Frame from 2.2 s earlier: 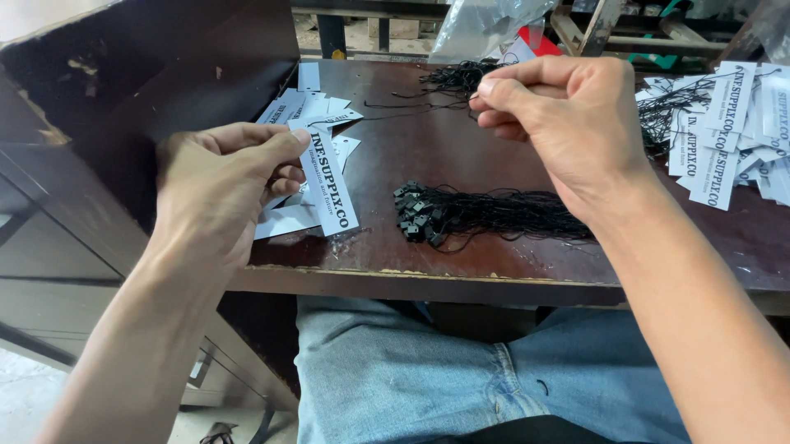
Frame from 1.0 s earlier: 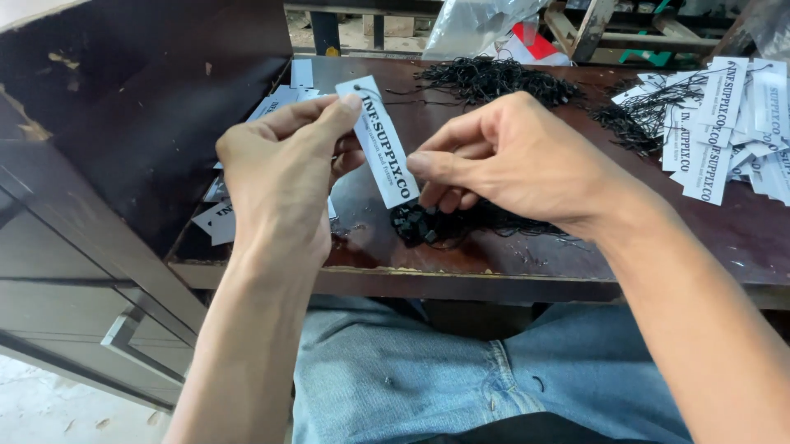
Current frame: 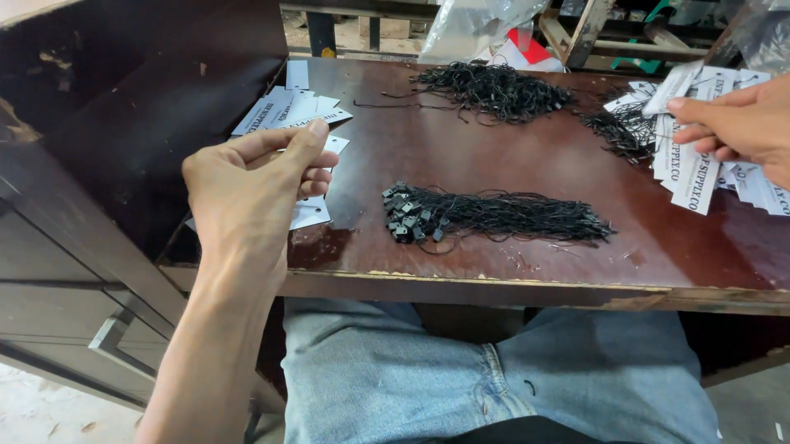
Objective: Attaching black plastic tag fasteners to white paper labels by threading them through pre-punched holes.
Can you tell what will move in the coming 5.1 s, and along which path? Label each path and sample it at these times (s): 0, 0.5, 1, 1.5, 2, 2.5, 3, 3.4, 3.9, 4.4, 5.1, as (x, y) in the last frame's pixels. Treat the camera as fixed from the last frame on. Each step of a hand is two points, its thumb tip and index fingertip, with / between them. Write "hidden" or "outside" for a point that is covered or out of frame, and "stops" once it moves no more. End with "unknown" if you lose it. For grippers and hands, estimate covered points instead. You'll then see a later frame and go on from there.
white printed paper label: (673, 89) (613, 104) stops
black string tag fastener: hidden hidden hidden (443, 180) (423, 179) (412, 153) (388, 136) (381, 170) (363, 179) stops
left hand: (326, 116)/(327, 140) (332, 145)/(340, 154) (334, 144)/(345, 157) (372, 129)/(373, 138) (402, 133)/(403, 140) (366, 117)/(372, 126) (297, 105)/(299, 116) (300, 165)/(306, 192) (295, 148)/(282, 151) (328, 125)/(311, 105) (357, 126)/(336, 111)
right hand: (674, 108)/(687, 119) (551, 169)/(550, 164) (398, 185)/(389, 188) (393, 150)/(386, 150) (395, 156)/(389, 119) (415, 175)/(406, 153) (466, 167)/(465, 157) (445, 151)/(449, 148) (406, 160)/(404, 150) (392, 149)/(387, 149) (373, 132)/(394, 109)

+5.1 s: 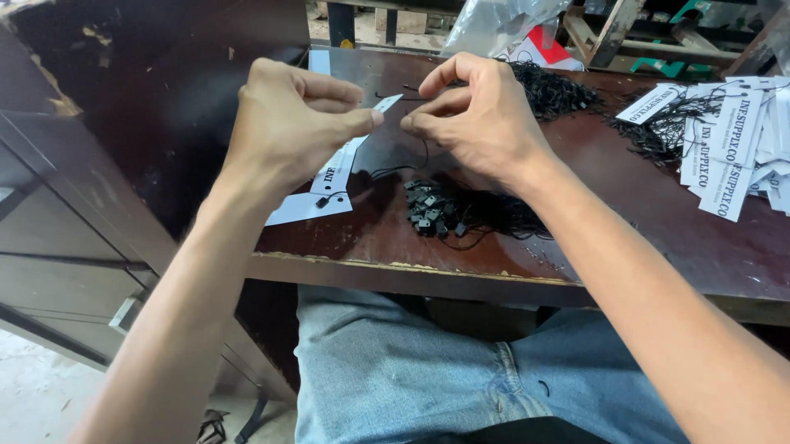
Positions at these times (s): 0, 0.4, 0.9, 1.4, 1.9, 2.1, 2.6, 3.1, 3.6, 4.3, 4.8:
black string tag fastener: (389, 170) (392, 169) (392, 170) (394, 169) (392, 167) (397, 167) (409, 154) (351, 167) (360, 111) (404, 99) (413, 99)
white printed paper label: (378, 111) (389, 117) (396, 122) (397, 124) (394, 126) (391, 138) (378, 156) (378, 158) (377, 153) (372, 143) (361, 127)
left hand: (386, 117)/(364, 101) (397, 127)/(381, 113) (396, 133)/(392, 126) (396, 131)/(391, 130) (386, 138)/(388, 141) (407, 148)/(393, 135) (398, 114)/(385, 120) (376, 125)/(364, 132) (356, 121)/(351, 130) (339, 113)/(338, 124) (330, 105)/(333, 119)
right hand: (400, 124)/(422, 101) (410, 127)/(417, 101) (403, 122)/(400, 103) (408, 128)/(407, 91) (425, 115)/(398, 107) (390, 118)/(395, 116) (387, 101)/(390, 97) (396, 96)/(403, 95) (440, 92)/(444, 80) (495, 84)/(497, 79) (517, 101)/(518, 94)

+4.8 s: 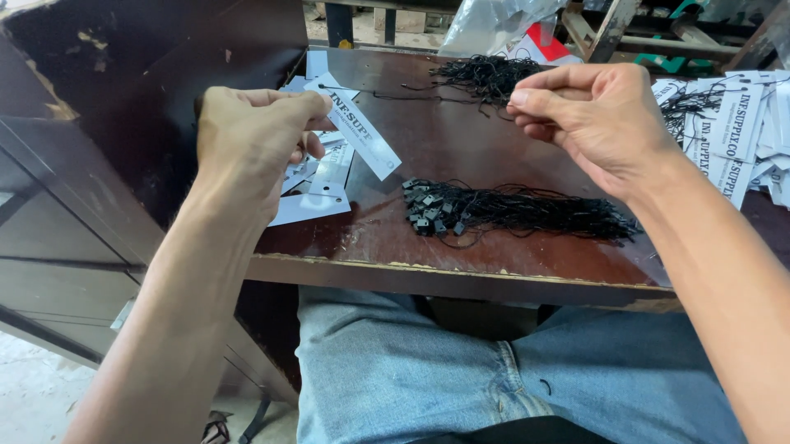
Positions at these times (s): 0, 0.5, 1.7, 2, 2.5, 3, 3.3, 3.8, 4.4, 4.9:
white printed paper label: (355, 127) (372, 99) (628, 53) (738, 84) (721, 93) stops
black string tag fastener: hidden hidden hidden hidden hidden hidden hidden (463, 169) (471, 168) (488, 169)
left hand: (327, 106)/(330, 120) (341, 80)/(346, 93) (368, 75)/(360, 95) (366, 87)/(364, 105) (361, 109)/(368, 124) (380, 133)/(392, 141) (379, 132)/(388, 144) (390, 131)/(399, 142) (433, 139)/(437, 135) (406, 141)/(412, 150)
right hand: (514, 99)/(515, 92) (475, 139)/(473, 127) (639, 90)/(649, 100) (744, 111)/(738, 114) (626, 122)/(639, 129) (429, 153)/(427, 150) (401, 186)/(398, 184) (410, 125)/(406, 137) (418, 122)/(420, 102) (430, 152)/(424, 134)

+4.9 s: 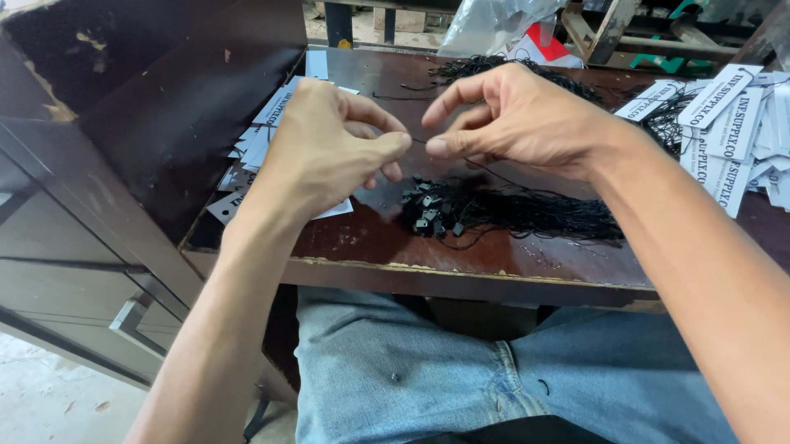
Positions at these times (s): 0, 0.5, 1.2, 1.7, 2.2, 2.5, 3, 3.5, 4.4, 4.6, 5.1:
black string tag fastener: (488, 170) (422, 129) (441, 141) (452, 162) (452, 164) (453, 164) (449, 165) (447, 170) stops
white printed paper label: hidden hidden hidden hidden hidden hidden (332, 88) (395, 107) (423, 124) (416, 133) (423, 107)
left hand: (405, 142)/(411, 151) (340, 116)/(351, 129) (351, 157)/(365, 168) (320, 134)/(325, 147) (349, 114)/(327, 95) (305, 117)/(321, 97) (294, 87)/(306, 82) (373, 93)/(388, 85) (411, 138)/(369, 87) (385, 144)/(428, 111) (428, 133)/(421, 100)
right hand: (429, 154)/(424, 135) (491, 161)/(485, 160) (514, 117)/(517, 110) (507, 116)/(508, 102) (489, 125)/(488, 112) (489, 131)/(493, 114) (481, 125)/(496, 102) (466, 125)/(469, 101) (448, 121)/(464, 117) (446, 119)/(453, 111) (437, 114)/(445, 103)

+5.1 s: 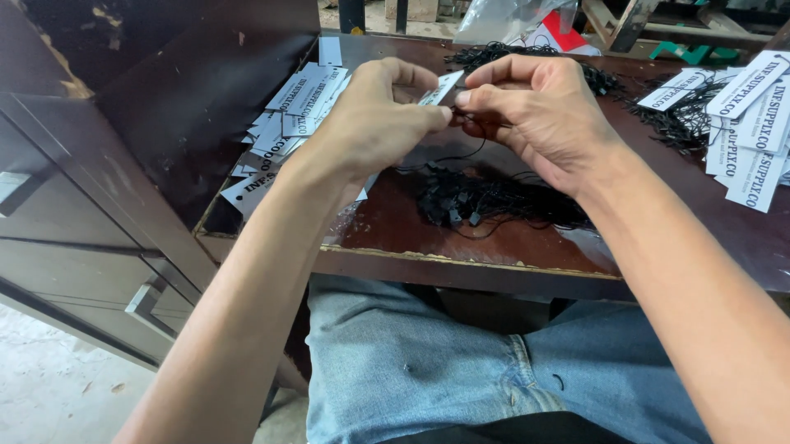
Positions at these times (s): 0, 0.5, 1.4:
white printed paper label: (441, 92) (458, 95) (460, 98)
left hand: (445, 119)/(438, 85) (455, 111)/(469, 95) (444, 111)/(479, 96)
right hand: (455, 100)/(463, 88) (467, 96)/(473, 80) (476, 99)/(465, 84)

